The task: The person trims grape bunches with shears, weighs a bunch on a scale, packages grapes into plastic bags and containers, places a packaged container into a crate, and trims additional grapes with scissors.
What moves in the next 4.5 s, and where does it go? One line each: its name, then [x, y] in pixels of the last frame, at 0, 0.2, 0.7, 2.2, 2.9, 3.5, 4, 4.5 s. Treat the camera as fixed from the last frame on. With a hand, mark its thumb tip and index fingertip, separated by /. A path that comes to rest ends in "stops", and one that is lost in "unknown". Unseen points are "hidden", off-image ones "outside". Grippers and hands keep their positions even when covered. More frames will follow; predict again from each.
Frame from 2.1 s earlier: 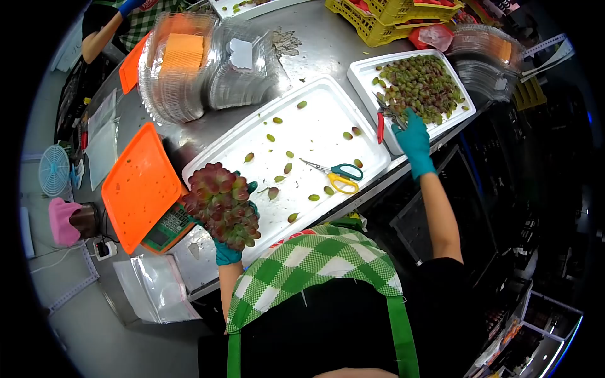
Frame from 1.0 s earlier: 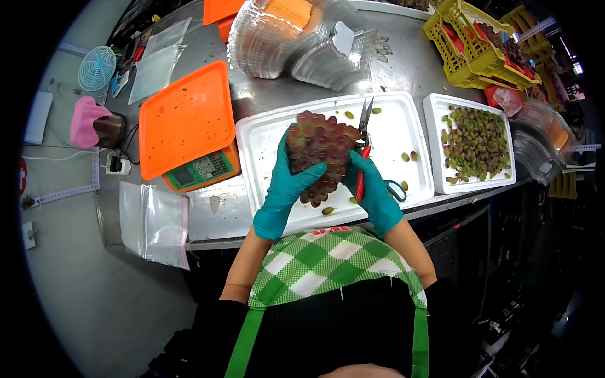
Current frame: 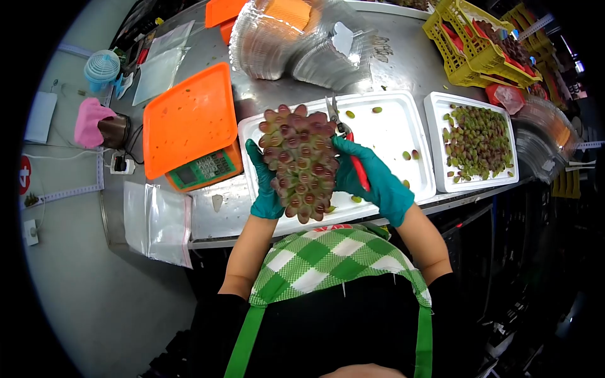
large red-green grape bunch: [300, 159] [288, 163] [273, 151] [287, 153] [270, 143] [295, 144] [321, 141] [310, 148]
red-handled pruning shears: [346, 138] [354, 131] [346, 176] hidden [352, 173] [366, 138] [382, 153] [382, 153]
left hand: [253, 139]/[296, 118] [244, 148]/[285, 122] [234, 153]/[251, 128] [254, 154]/[266, 137] [246, 149]/[263, 128] [277, 139]/[300, 119] [292, 127]/[309, 118] [273, 155]/[275, 140]
right hand: [338, 139]/[317, 145] [344, 135]/[328, 141] [352, 198]/[368, 177] [347, 178]/[351, 172] [362, 190]/[377, 172] [361, 153]/[383, 130] [345, 123]/[341, 105] [331, 136]/[299, 135]

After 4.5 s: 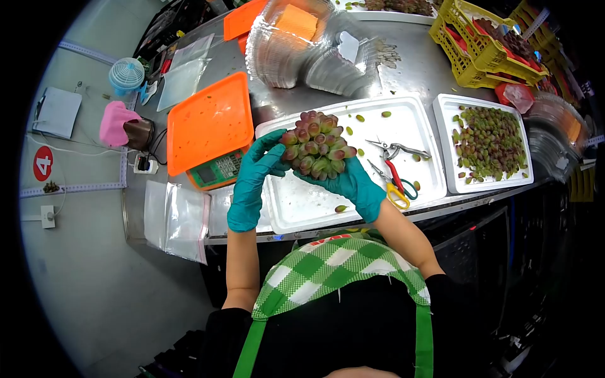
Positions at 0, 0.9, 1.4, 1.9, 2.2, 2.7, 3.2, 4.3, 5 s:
large red-green grape bunch: [317, 146] [265, 133] [202, 129] [193, 122] [190, 127] [190, 127] [190, 127] [194, 127] [229, 138]
left hand: [280, 147]/[282, 136] [229, 140]/[213, 119] [180, 143]/[166, 132] [167, 123]/[177, 113] [162, 131]/[167, 121] [165, 198]/[168, 190] [206, 200]/[214, 198] [185, 122]/[182, 100] [193, 130]/[215, 116]
right hand: [335, 133]/[305, 133] [282, 111]/[258, 118] [214, 106]/[203, 110] [195, 111]/[200, 100] [199, 113]/[205, 105] [279, 148]/[275, 141] [251, 189]/[246, 188] [189, 111]/[208, 104] [225, 115]/[230, 96]

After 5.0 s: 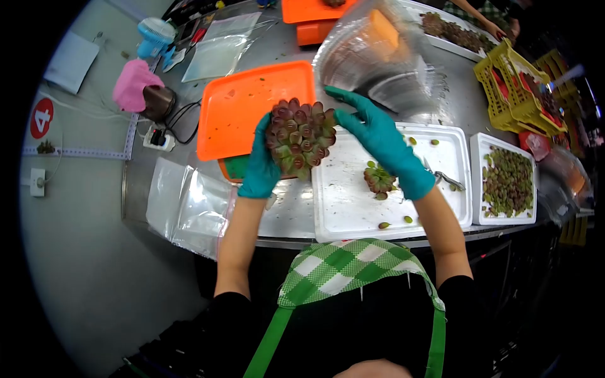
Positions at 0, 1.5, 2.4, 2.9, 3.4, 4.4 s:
large red-green grape bunch: [300, 136] [354, 179] [343, 173] [338, 169] [338, 171] [330, 158]
yellow and green scissors: hidden [428, 207] [432, 199] [420, 198] [400, 206] [421, 189]
left hand: [266, 117]/[293, 108] [362, 161]/[370, 146] unknown
right hand: [333, 117]/[331, 94] [438, 225]/[438, 206] [434, 209]/[419, 196] [426, 199]/[408, 209] [405, 209]/[406, 207] [416, 194]/[416, 171]

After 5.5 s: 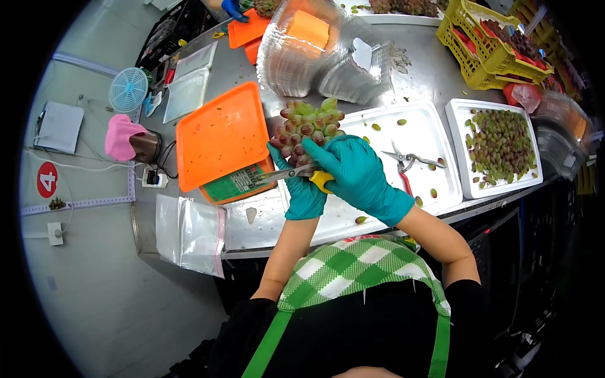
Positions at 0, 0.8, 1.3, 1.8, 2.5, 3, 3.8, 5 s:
large red-green grape bunch: [306, 130] [315, 111] [282, 117] [278, 123] [289, 124] [293, 124] [356, 133] [335, 174]
yellow and green scissors: [316, 174] [327, 172] [356, 162] [355, 177] [356, 172] [360, 171] [390, 160] [349, 160]
left hand: [264, 152]/[290, 123] [270, 127]/[304, 93] [247, 128]/[264, 101] [237, 144]/[256, 123] [255, 144]/[264, 127] [261, 137]/[275, 105] [298, 140]/[300, 99] [295, 155]/[330, 140]
right hand: [326, 172]/[306, 141] [336, 173]/[332, 131] [357, 168]/[359, 126] [361, 185]/[353, 154] [364, 181]/[355, 150] [370, 185]/[365, 151] [390, 133]/[369, 123] [366, 161]/[338, 139]

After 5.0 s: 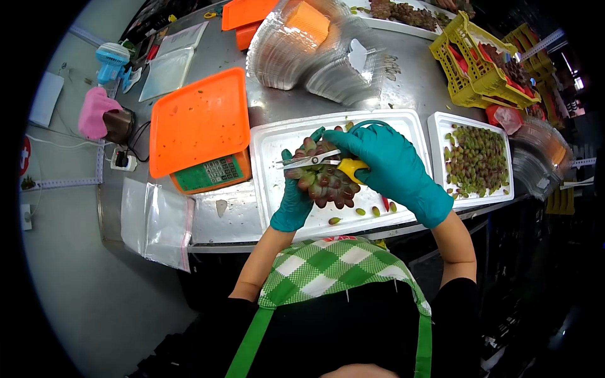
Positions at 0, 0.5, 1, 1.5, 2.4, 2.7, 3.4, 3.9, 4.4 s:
large red-green grape bunch: [321, 175] [326, 174] [329, 170] [321, 175] [308, 180] [310, 177] [324, 151] [334, 164] [321, 168]
yellow and green scissors: [342, 163] [345, 151] [355, 146] [344, 157] [375, 178] [378, 174] [376, 163] [368, 172] [373, 146]
left hand: [282, 150]/[320, 138] [289, 148]/[328, 146] [293, 144]/[330, 140] [285, 148]/[324, 145] [268, 151]/[308, 140] [271, 150]/[312, 140] [282, 140]/[315, 128] [285, 136]/[310, 130] [280, 155]/[321, 142]
right hand: [357, 165]/[334, 139] [341, 156]/[338, 135] [350, 151]/[349, 133] [340, 164]/[335, 143] [397, 178]/[364, 149] [399, 174]/[365, 148] [368, 161]/[362, 144] [363, 159]/[347, 151] [368, 150]/[368, 127]

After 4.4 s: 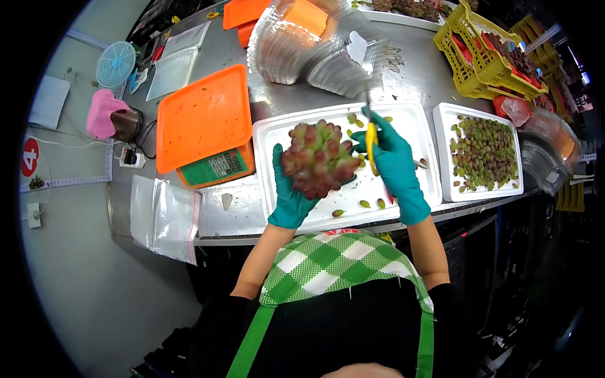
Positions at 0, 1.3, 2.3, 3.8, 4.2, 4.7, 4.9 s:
large red-green grape bunch: [319, 158] [297, 137] [299, 131] [186, 120] [183, 113] [188, 111] [188, 111]
yellow and green scissors: [371, 135] [351, 201] [343, 177] [228, 103] [275, 113] [373, 135] [407, 149]
left hand: [277, 146]/[319, 133] [256, 147]/[277, 125] [258, 136]/[283, 115] [157, 124]/[174, 109] [162, 102]/[175, 99] [120, 166]/[134, 162] [182, 206]/[197, 211]
right hand: [365, 139]/[365, 116] [358, 195]/[337, 214] [339, 173]/[325, 188] [250, 117]/[253, 97] [294, 121]/[293, 111] [378, 141]/[382, 120] [411, 152]/[415, 134]

